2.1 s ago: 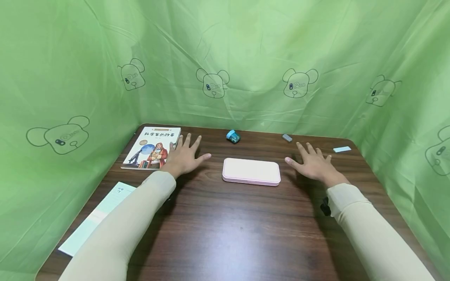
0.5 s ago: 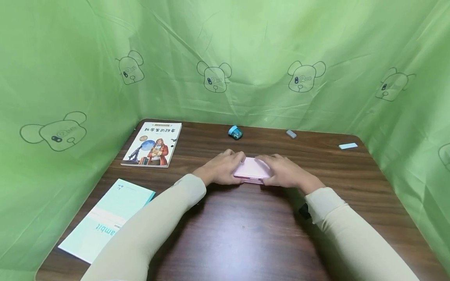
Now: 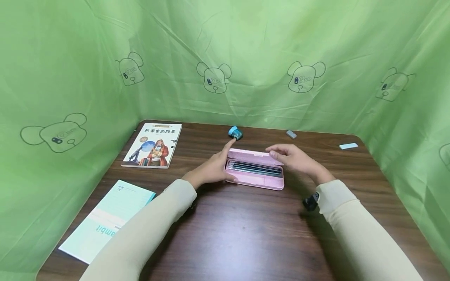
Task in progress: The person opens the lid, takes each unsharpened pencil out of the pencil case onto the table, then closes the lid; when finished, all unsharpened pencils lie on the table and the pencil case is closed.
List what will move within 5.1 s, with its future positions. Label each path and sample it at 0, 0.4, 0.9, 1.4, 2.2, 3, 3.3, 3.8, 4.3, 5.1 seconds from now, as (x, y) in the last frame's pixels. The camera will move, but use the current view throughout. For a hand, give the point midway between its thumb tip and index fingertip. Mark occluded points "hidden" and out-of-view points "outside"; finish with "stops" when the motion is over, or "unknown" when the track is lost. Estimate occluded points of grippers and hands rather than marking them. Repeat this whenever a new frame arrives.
pink pencil case: (255, 169) (256, 163) stops
black and gold striped pencil: hidden hidden hidden hidden hidden hidden (254, 165) (299, 146) (307, 158) (307, 159)
left hand: (237, 159) (235, 158) (235, 160) (234, 162) (234, 162) (232, 168) stops
right hand: (267, 152) (275, 138) (280, 135) (264, 167) (266, 168) (267, 171) (270, 169) (312, 153) (319, 163) (306, 157)

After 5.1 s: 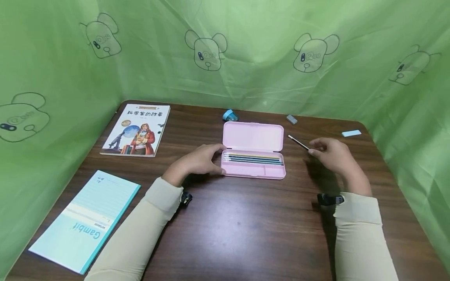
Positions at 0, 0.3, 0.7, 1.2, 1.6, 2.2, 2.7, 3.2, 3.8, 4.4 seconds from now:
black and white patterned pencil: hidden hidden hidden (254, 161) (253, 161) (291, 137) (316, 146) (314, 151) stops
right hand: (310, 148) (277, 157) (267, 163) (267, 166) (268, 165) (305, 149) (327, 156) (326, 158) (305, 149) (267, 163)

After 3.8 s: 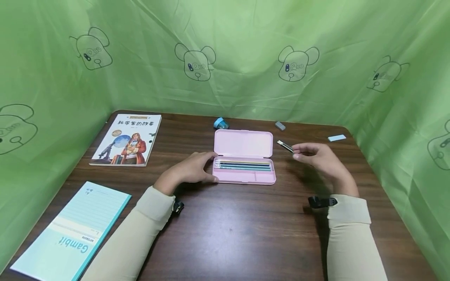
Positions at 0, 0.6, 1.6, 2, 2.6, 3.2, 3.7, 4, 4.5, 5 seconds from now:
light blue pencil: hidden hidden hidden (244, 167) (253, 158) (305, 147) (305, 153) (305, 154) (305, 156) (305, 158)
right hand: (293, 153) (257, 168) (254, 171) (255, 170) (269, 159) (317, 151) (316, 157) (315, 159) (315, 159) (310, 153)

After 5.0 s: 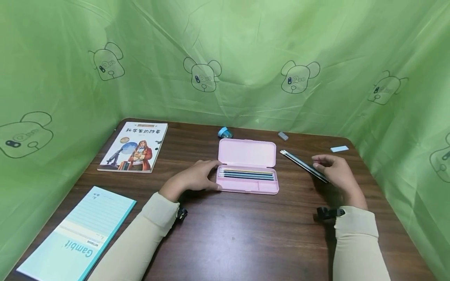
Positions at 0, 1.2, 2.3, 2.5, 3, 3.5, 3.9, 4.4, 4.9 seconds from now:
dark blue pencil: hidden hidden hidden hidden hidden (247, 175) (273, 158) (292, 158) (299, 166)
right hand: (312, 162) (257, 176) (255, 176) (255, 177) (258, 179) (260, 176) (283, 164) (303, 166) (303, 170)

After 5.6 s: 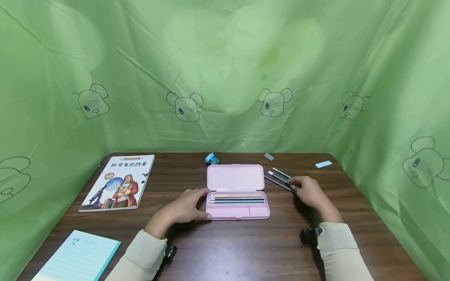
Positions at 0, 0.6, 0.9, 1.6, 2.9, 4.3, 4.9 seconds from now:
dark striped pencil: hidden hidden hidden (238, 202) (290, 171) (295, 183) (295, 183)
right hand: (289, 186) (275, 181) (254, 194) (250, 202) (301, 181) (303, 187) (263, 190)

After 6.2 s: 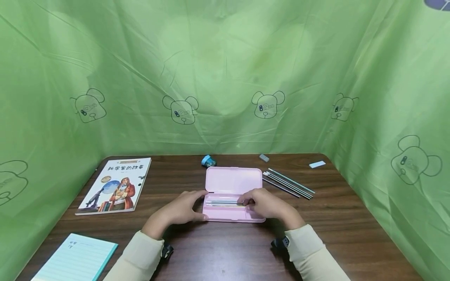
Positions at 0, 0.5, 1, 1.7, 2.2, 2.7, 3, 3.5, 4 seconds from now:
yellow pencil: (234, 205) (243, 192) (286, 173) (303, 182) (307, 189) stops
right hand: (243, 208) (252, 197) (296, 183) (314, 190) (311, 191) (310, 189) (279, 184) (242, 201) (241, 207)

